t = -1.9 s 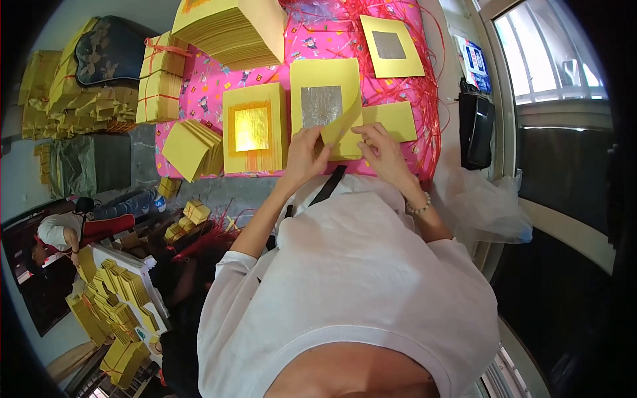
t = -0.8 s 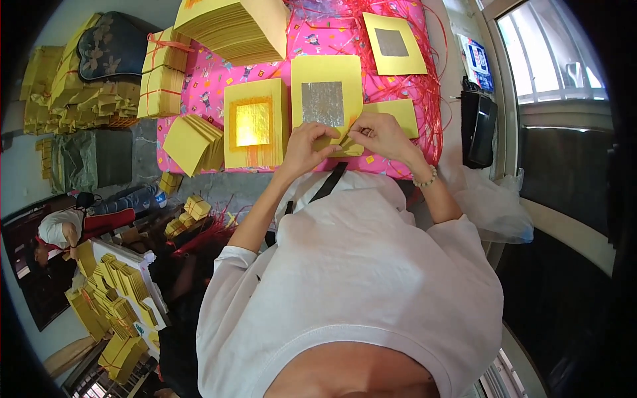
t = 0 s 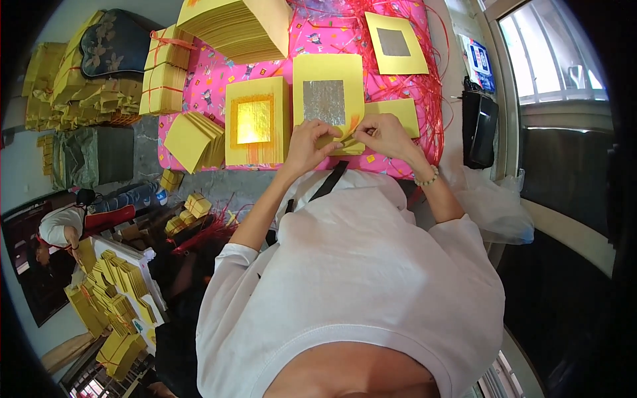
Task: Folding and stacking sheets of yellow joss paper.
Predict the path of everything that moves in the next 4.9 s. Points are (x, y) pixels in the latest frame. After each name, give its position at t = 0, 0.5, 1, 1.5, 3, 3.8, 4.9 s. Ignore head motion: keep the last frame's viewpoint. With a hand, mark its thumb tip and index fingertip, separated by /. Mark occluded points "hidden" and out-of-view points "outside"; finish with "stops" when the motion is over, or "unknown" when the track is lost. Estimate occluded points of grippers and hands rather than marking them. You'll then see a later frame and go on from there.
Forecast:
batch of yellow silver-foil joss paper: (327, 98) (328, 97) (328, 98) (327, 98) (315, 86) (321, 100) (342, 124)
left hand: (340, 146)/(336, 136) (340, 146)/(336, 136) (341, 148)/(336, 136) (346, 149)/(333, 135) (286, 119)/(283, 113) (293, 122)/(268, 113) (333, 124)/(328, 103)
right hand: (359, 135)/(361, 135) (357, 135)/(358, 134) (359, 141)/(359, 136) (356, 136)/(357, 134) (375, 64)/(367, 50) (384, 76)/(363, 67) (341, 106)/(330, 93)

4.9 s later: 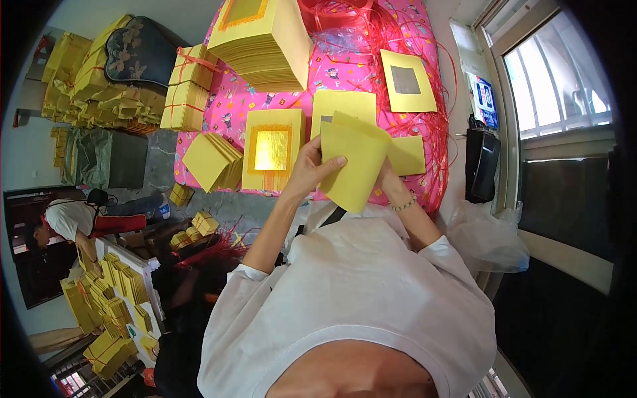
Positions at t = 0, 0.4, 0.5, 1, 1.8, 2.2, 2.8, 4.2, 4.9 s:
batch of yellow silver-foil joss paper: (353, 159) (346, 147) (350, 144) (349, 144) (355, 140) (358, 142) (348, 137) (346, 152) (347, 146)
left hand: (345, 159)/(342, 139) (334, 136)/(337, 131) (328, 131)/(337, 131) (336, 137)/(338, 124) (341, 140)/(334, 113) (346, 140)/(341, 124) (340, 124)/(340, 114) (335, 139)/(334, 128) (338, 133)/(339, 123)
right hand: (353, 142)/(344, 129) (357, 147)/(353, 132) (360, 144)/(355, 132) (360, 142)/(355, 131) (363, 144)/(362, 126) (366, 149)/(365, 130) (358, 127)/(351, 123) (381, 115)/(375, 116) (366, 141)/(361, 148)

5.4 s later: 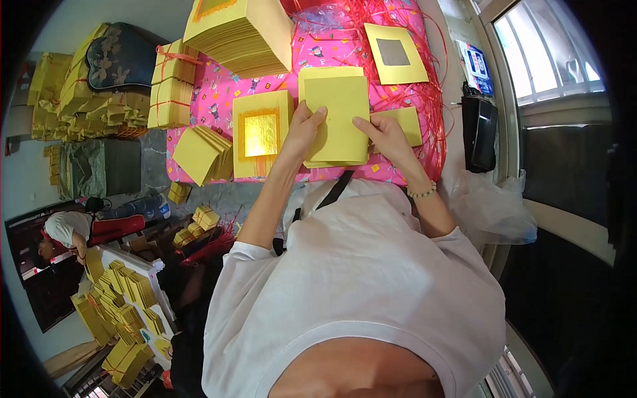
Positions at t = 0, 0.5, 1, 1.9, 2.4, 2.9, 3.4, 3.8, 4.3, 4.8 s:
batch of yellow silver-foil joss paper: (336, 118) (333, 113) (334, 113) (407, 124) (394, 128) stops
batch of yellow silver-foil joss paper: (330, 73) (330, 73) (330, 73) (330, 73) (330, 73) (330, 73) (330, 73) (337, 111) stops
left hand: (326, 106)/(326, 96) (322, 101)/(319, 88) (321, 105)/(318, 95) (329, 118)/(329, 109) (332, 137)/(332, 129) (339, 161)/(338, 139) (336, 162)/(339, 143) (336, 161)/(339, 140) (340, 162)/(339, 136) (337, 155)/(338, 136)
right hand: (357, 120)/(353, 130) (357, 132)/(352, 137) (365, 138)/(361, 144) (431, 132)/(430, 129) (414, 133)/(417, 131) (413, 133)/(420, 133) (379, 150)/(381, 139) (371, 160)/(367, 141) (370, 157)/(367, 146) (372, 153)/(375, 135)

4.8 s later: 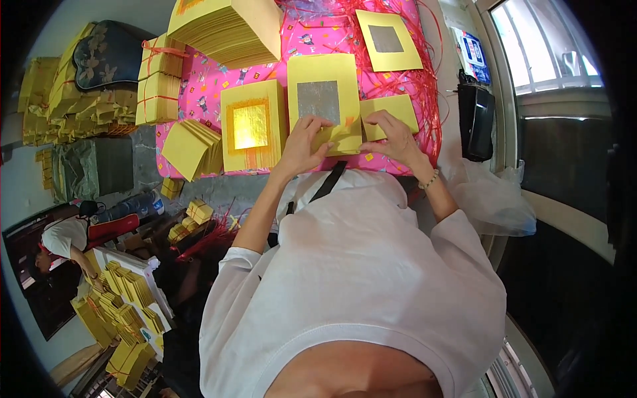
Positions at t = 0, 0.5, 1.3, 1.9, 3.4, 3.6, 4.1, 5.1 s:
right hand: (365, 142)/(368, 124) (365, 148)/(362, 134) (372, 146)/(369, 132) (365, 164)/(364, 140) (355, 154)/(355, 144) stops

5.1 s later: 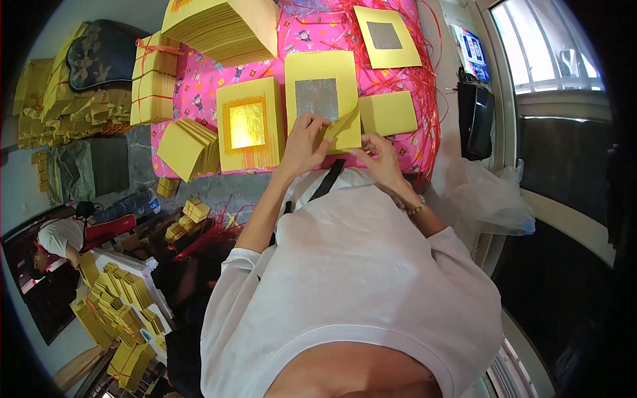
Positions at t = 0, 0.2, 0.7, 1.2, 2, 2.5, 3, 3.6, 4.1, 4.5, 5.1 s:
batch of yellow silver-foil joss paper: (320, 99) (320, 99) (320, 99) (319, 98) (306, 98) (325, 115) (338, 116) (338, 104) (339, 101) (338, 111) (330, 113)
left hand: (328, 141)/(328, 125) (329, 140)/(328, 126) (331, 143)/(328, 126) (328, 139)/(330, 120) (280, 119)/(269, 111) (300, 119)/(294, 107) (335, 120)/(329, 93) (310, 89)/(315, 78) (325, 98)/(322, 81) (321, 114)/(312, 92) (321, 114)/(318, 104)
right hand: (355, 150)/(358, 143) (356, 150)/(357, 143) (360, 143)/(366, 132) (348, 136)/(351, 122) (352, 87)/(354, 64) (371, 66)/(353, 53) (352, 94)/(345, 78) (348, 99)/(341, 89) (343, 105)/(343, 84) (339, 124)/(344, 95) (337, 109)/(332, 93)

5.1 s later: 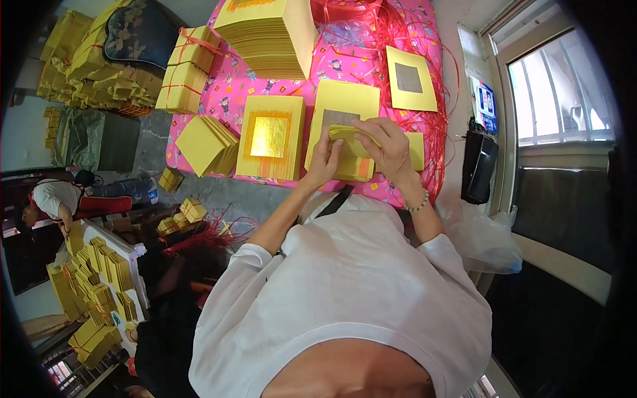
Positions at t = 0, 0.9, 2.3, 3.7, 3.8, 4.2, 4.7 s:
batch of yellow silver-foil joss paper: (350, 140) (357, 128) (360, 139) (346, 130) (346, 130) (340, 118) (378, 135)
left hand: (341, 140)/(340, 130) (349, 116)/(353, 109) (347, 130)/(345, 110) (336, 119)/(337, 106) (336, 119)/(337, 105) (327, 110)/(327, 101) (357, 120)/(351, 107)
right hand: (359, 138)/(357, 122) (367, 122)/(360, 117) (383, 117)/(374, 113) (360, 146)/(355, 148) (360, 147)/(355, 148) (360, 152)/(356, 154) (399, 141)/(396, 135)

